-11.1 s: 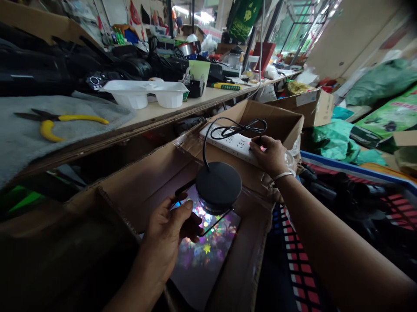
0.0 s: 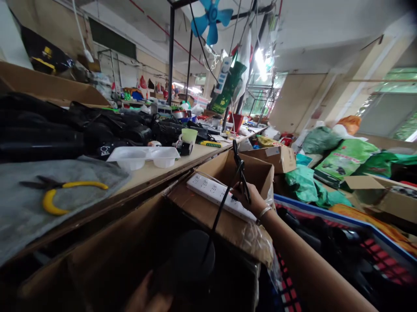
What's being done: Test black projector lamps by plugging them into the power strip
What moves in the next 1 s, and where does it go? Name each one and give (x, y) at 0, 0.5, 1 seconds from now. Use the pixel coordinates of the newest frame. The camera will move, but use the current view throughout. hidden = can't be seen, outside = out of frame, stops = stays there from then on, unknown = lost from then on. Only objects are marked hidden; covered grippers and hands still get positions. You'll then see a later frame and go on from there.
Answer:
black projector lamp with cord: (193, 259) (187, 241) (186, 240)

